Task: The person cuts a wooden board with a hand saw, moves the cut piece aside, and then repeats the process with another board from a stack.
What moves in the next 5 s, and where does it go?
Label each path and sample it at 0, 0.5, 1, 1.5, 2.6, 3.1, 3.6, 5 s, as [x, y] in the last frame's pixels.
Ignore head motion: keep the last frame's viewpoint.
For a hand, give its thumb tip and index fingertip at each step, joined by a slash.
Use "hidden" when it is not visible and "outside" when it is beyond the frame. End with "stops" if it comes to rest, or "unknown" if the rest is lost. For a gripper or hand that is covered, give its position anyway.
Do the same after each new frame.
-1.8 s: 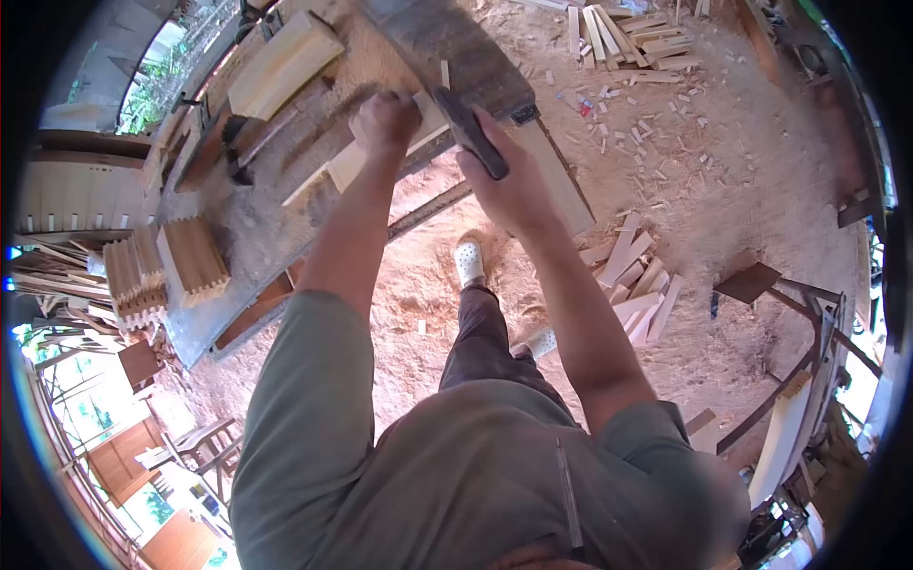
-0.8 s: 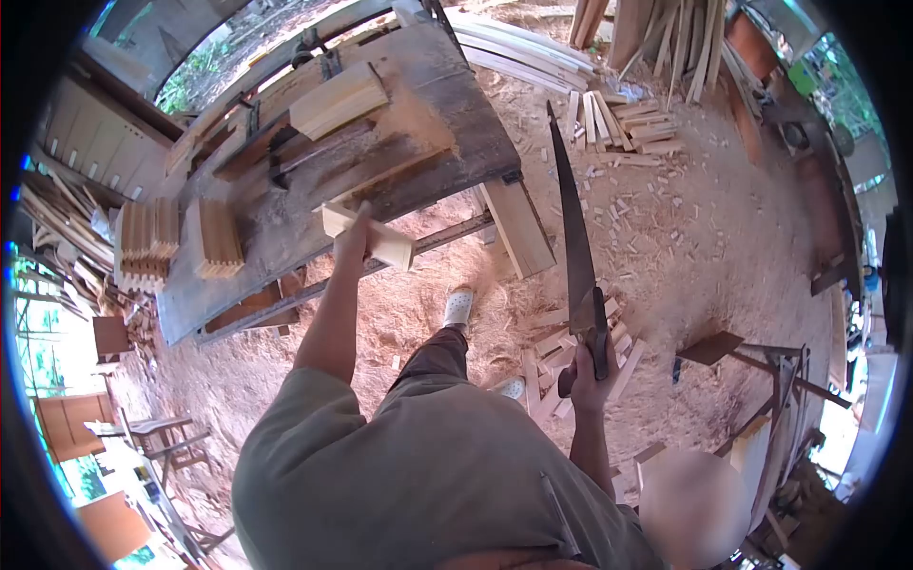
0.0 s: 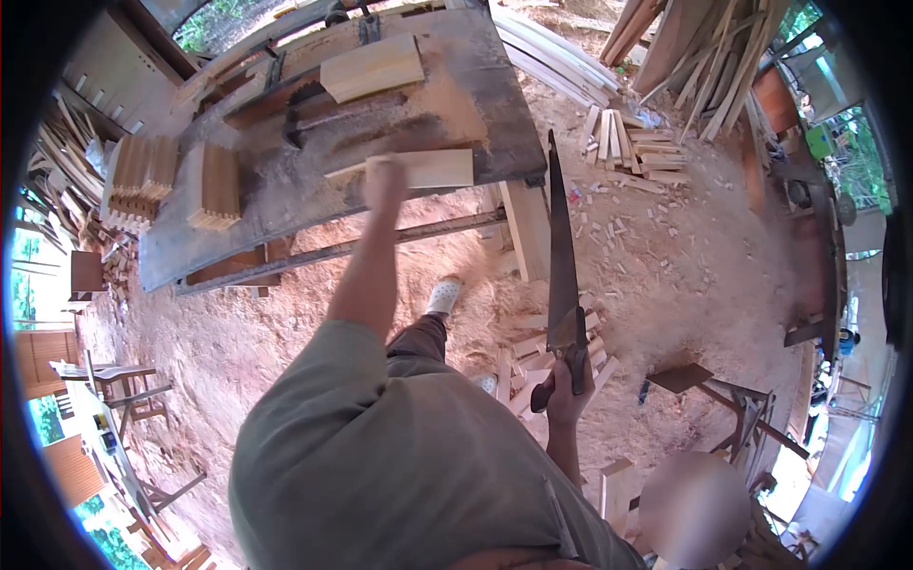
hand saw with dark handle: [564, 278] [571, 264] [544, 280] [517, 247] [509, 229] [504, 241] [505, 249] [491, 185]
left hand: [405, 166]/[397, 169] [394, 180]/[393, 196] [393, 127]/[407, 162] outside [464, 130]/[437, 142] [463, 128]/[435, 128] [451, 114]/[435, 120] [442, 134]/[437, 144]
right hand: [558, 364]/[574, 342] [568, 358]/[574, 346] [549, 360]/[568, 333] [535, 358]/[553, 326] [518, 323]/[538, 290] [511, 329]/[535, 297] [513, 325]/[533, 294] [505, 270]/[521, 243]

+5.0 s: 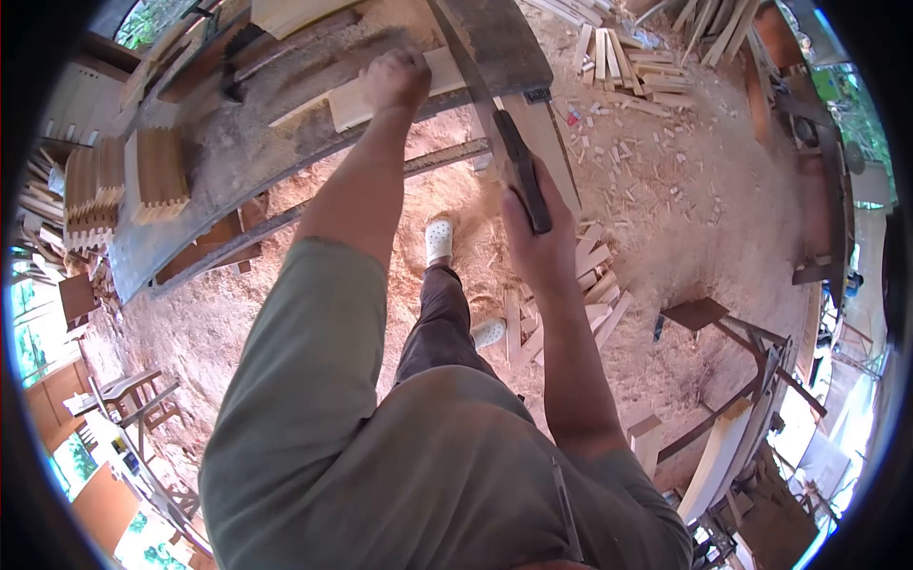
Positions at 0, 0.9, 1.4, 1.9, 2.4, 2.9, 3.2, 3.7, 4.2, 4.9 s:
hand saw with dark handle: [485, 100] [498, 137] [510, 165] [517, 208] [516, 207] [451, 43] [511, 189] [481, 96] [464, 50] [485, 117]
right hand: [515, 214]/[533, 175] [524, 242]/[543, 202] [534, 269]/[551, 228] [544, 322]/[559, 283] [536, 326]/[556, 287] [474, 127]/[499, 91] [536, 312]/[557, 274] [504, 202]/[525, 165] [486, 139]/[504, 107] [512, 225]/[530, 189]

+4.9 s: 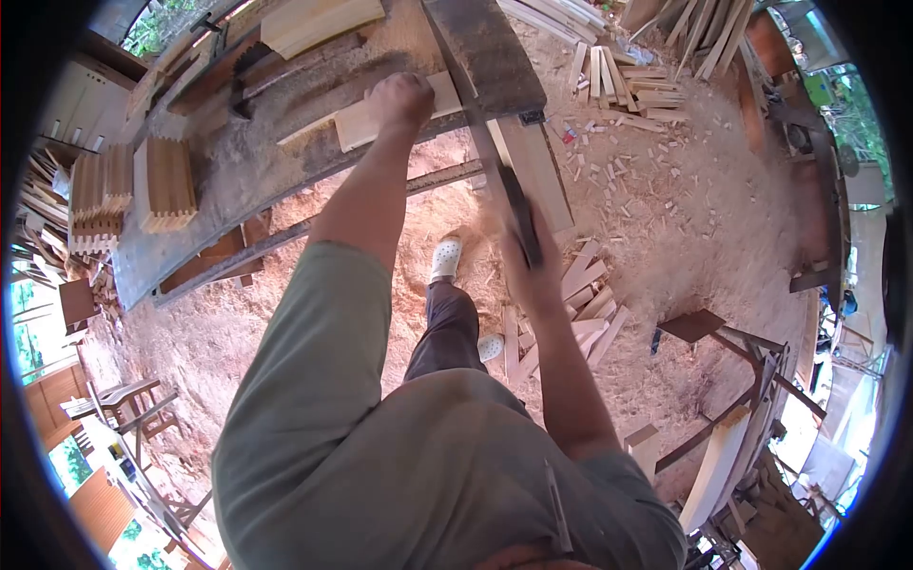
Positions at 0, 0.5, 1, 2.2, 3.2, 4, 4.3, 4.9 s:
hand saw with dark handle: [482, 140] [574, 232] [569, 168] [558, 185] [533, 195] [510, 170] [508, 187] [506, 197]
short pale wooden board: [398, 111] [401, 112] [204, 187] [135, 182] stops
short pale wooden board: [320, 14] [320, 14] [320, 14] [320, 14] [390, 130] [403, 113] stops
left hand: [417, 77]/[409, 86] [407, 111]/[389, 113] [229, 209]/[222, 223] [289, 22]/[280, 20] [386, 149]/[374, 138] [418, 85]/[406, 103] [421, 74]/[406, 96] [448, 70]/[404, 86]
right hand: [508, 241]/[525, 207] [576, 367]/[597, 331] [602, 301]/[619, 265] [570, 301]/[588, 271] [542, 297]/[565, 269] [532, 287]/[556, 249] [526, 297]/[546, 257] [528, 312]/[550, 269]

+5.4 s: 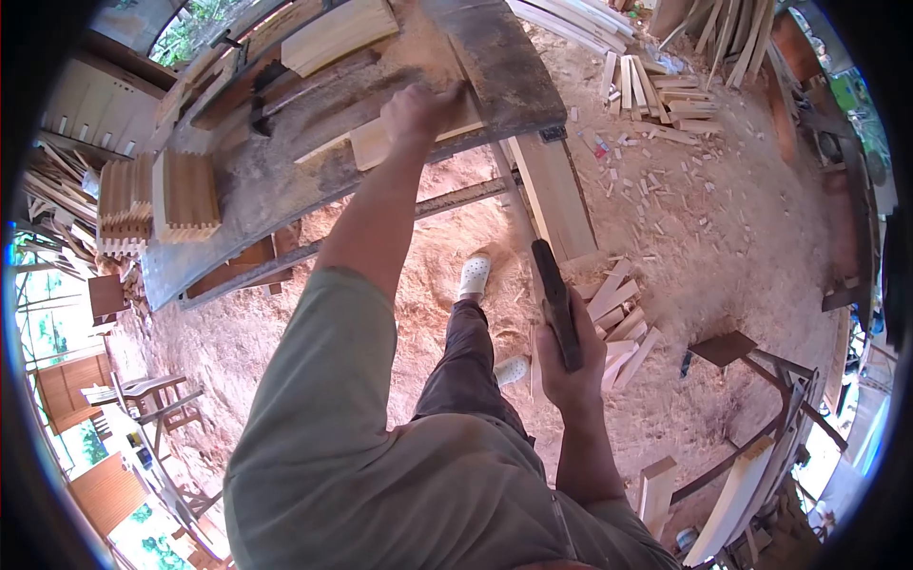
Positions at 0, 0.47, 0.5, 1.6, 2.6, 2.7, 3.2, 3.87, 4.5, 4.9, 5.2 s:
hand saw with dark handle: [519, 211] [506, 162] [502, 154] [496, 128] [526, 209] [501, 149] [490, 133] [486, 119] [505, 170] [487, 116] [532, 249]
left hand: [465, 85]/[422, 105] [466, 86]/[424, 107] [466, 86]/[425, 107] [458, 89]/[420, 107] [437, 85]/[430, 101] [436, 85]/[430, 101] [437, 86]/[432, 101] [436, 91]/[431, 102] [438, 87]/[432, 100] [436, 86]/[430, 100] [437, 94]/[432, 103]
right hand: [542, 324]/[566, 282] [534, 271]/[551, 232] [532, 262]/[548, 224] [514, 239]/[542, 192] [553, 329]/[579, 281] [533, 263]/[556, 217] [521, 232]/[543, 191] [511, 227]/[535, 188] [529, 282]/[553, 241] [517, 219]/[539, 183] [553, 376]/[580, 336]

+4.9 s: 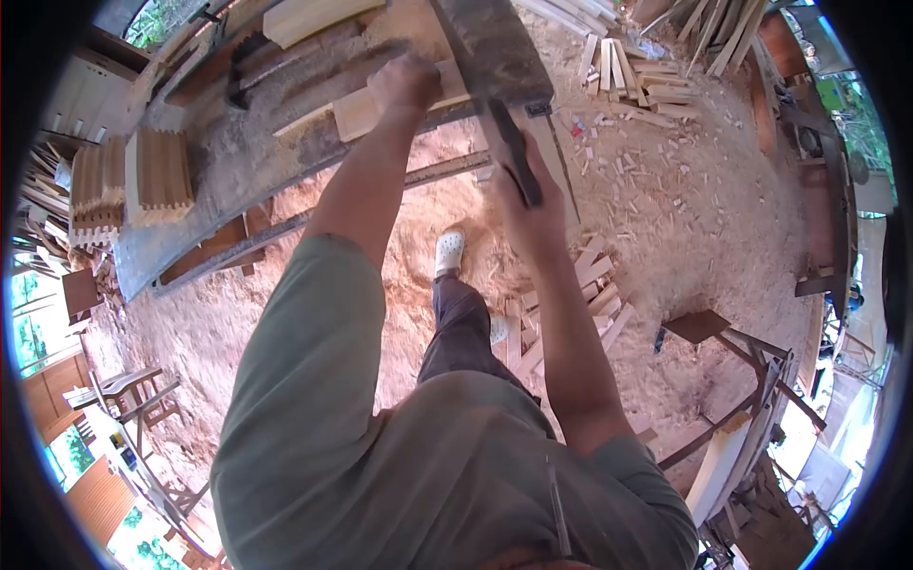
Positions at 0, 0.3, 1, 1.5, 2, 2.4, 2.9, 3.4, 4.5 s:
hand saw with dark handle: [476, 88] [520, 220] [520, 213] [517, 211] [486, 91] [568, 180] [511, 105] [506, 104] [499, 95]
right hand: [505, 190]/[526, 155] [540, 347]/[566, 307] [548, 332]/[566, 292] [538, 328]/[560, 290] [504, 194]/[525, 159] [550, 310]/[572, 277] [512, 215]/[530, 182] [515, 205]/[525, 174] [503, 187]/[519, 150]

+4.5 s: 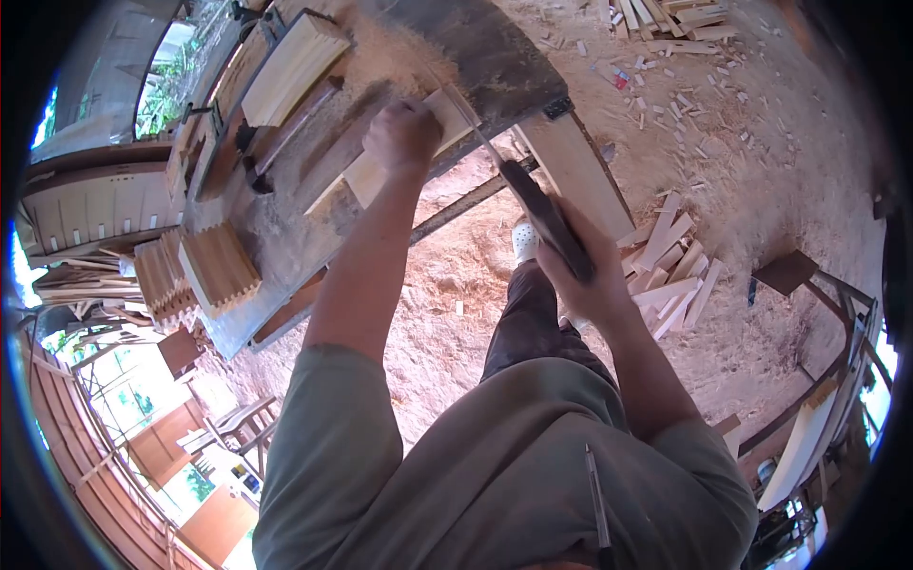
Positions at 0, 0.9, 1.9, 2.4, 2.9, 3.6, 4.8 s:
hand saw with dark handle: [488, 145] [467, 81] [464, 83] [437, 66] [450, 21] [450, 21] [520, 154]
short pale wooden board: [405, 148] [408, 144] [405, 146] [407, 147] [416, 148] [399, 217] [419, 142]
left hand: [407, 102]/[407, 117] [407, 102]/[405, 116] [407, 101]/[405, 115] [413, 102]/[418, 118] [409, 173]/[398, 169] [416, 209]/[423, 225] [406, 79]/[408, 104]
right hand: [530, 236]/[540, 182] [510, 177]/[521, 135] [510, 179]/[518, 138] [498, 126]/[499, 114] [574, 166]/[555, 102] unknown

